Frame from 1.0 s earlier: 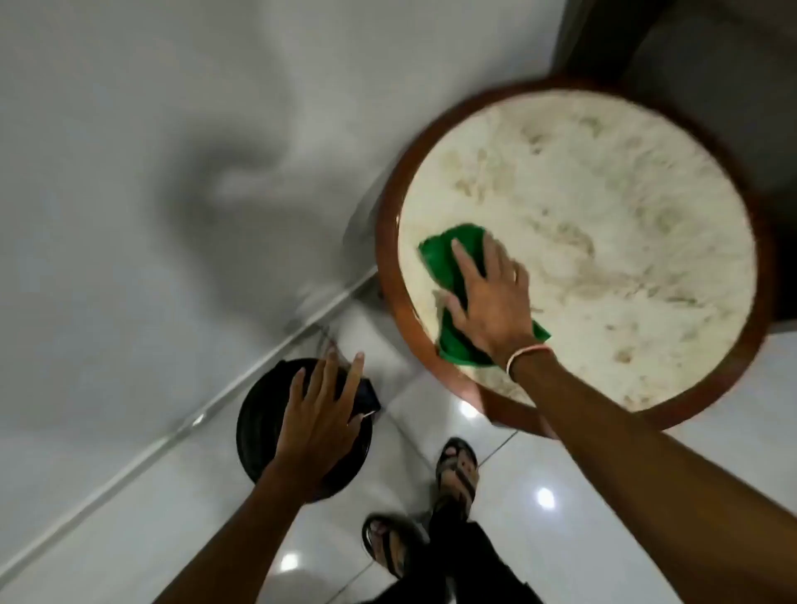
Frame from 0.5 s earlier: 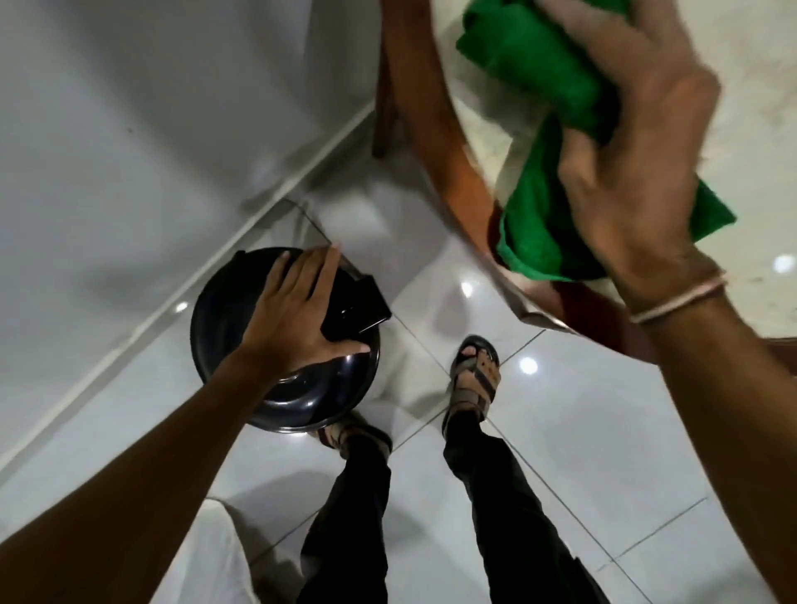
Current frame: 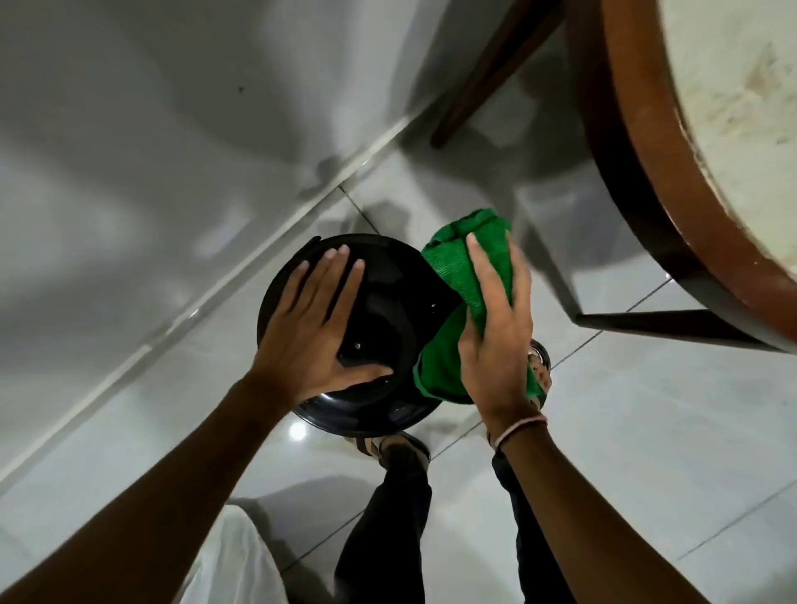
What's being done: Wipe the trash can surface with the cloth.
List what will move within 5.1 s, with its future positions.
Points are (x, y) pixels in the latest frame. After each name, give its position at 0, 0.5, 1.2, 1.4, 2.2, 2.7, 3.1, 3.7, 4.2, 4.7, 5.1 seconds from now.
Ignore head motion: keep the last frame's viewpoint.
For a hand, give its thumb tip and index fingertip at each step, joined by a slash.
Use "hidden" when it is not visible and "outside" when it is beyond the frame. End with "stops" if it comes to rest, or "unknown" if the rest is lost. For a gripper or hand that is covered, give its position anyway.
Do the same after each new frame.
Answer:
green cloth: (463, 299) (439, 315) (491, 377) (399, 378) (366, 341) (361, 347) (370, 316) (370, 332) (386, 342) (398, 427) (395, 378)
black pedal trash can: (355, 334) (361, 334) (349, 343) (313, 350) (295, 366) (314, 362) (305, 359) (304, 362) (304, 388) (342, 432) (354, 441)
left hand: (392, 369)/(354, 269) (416, 347)/(407, 239) (432, 322)/(411, 287) (333, 325)/(307, 302) (265, 349)/(245, 346) (281, 336)/(260, 336) (256, 345)/(245, 348) (270, 337)/(252, 338) (335, 415)/(306, 395) (376, 464)/(350, 442) (407, 493)/(378, 461)
right hand: (480, 313)/(476, 239) (435, 329)/(424, 296) (510, 349)/(497, 335) (385, 351)/(380, 315) (341, 320)/(341, 292) (334, 343)/(327, 310) (372, 284)/(387, 283) (354, 297)/(367, 283) (382, 319)/(380, 303) (395, 384)/(385, 367) (382, 393)/(363, 377)

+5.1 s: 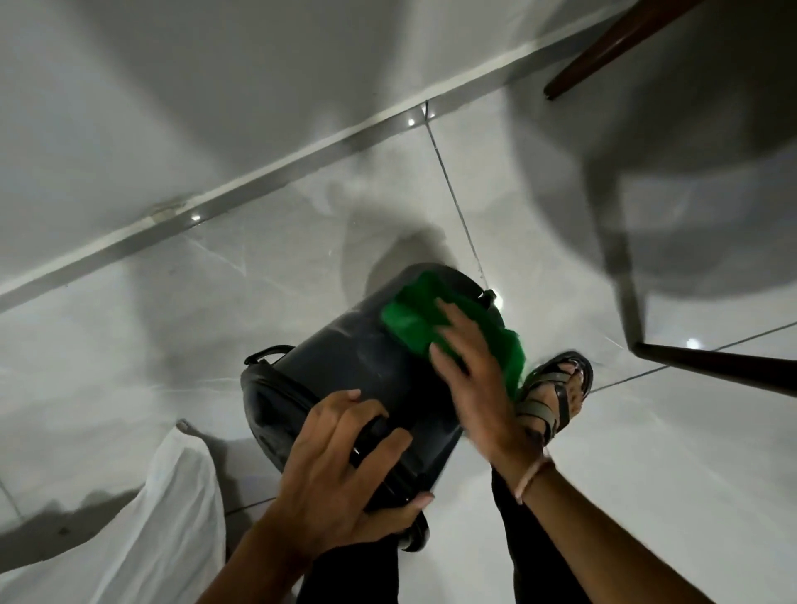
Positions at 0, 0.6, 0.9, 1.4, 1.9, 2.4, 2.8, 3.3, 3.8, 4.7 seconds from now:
green cloth: (446, 331) (450, 364) (427, 456) (453, 393) (478, 344) (470, 343) (409, 442) (430, 393) (468, 371) (442, 416)
black pedal trash can: (371, 392) (380, 419) (394, 429) (397, 457) (411, 457) (401, 457) (393, 451) (402, 457) (423, 457) (425, 465)
left hand: (431, 476)/(402, 425) (309, 435)/(275, 396) (335, 466)/(305, 413) (330, 462)/(304, 413) (372, 443)/(345, 390) (345, 483)/(317, 428) (344, 474)/(316, 422) (353, 461)/(330, 410) (375, 429)/(347, 382) (394, 439)/(370, 383)
right hand: (423, 345)/(406, 317) (440, 326)/(435, 311) (378, 462)/(357, 410) (391, 372)/(381, 348) (429, 309)/(434, 307) (419, 328)/(437, 323) (358, 420)/(342, 387) (383, 357)/(372, 336) (433, 334)/(429, 309) (413, 408)/(390, 368)

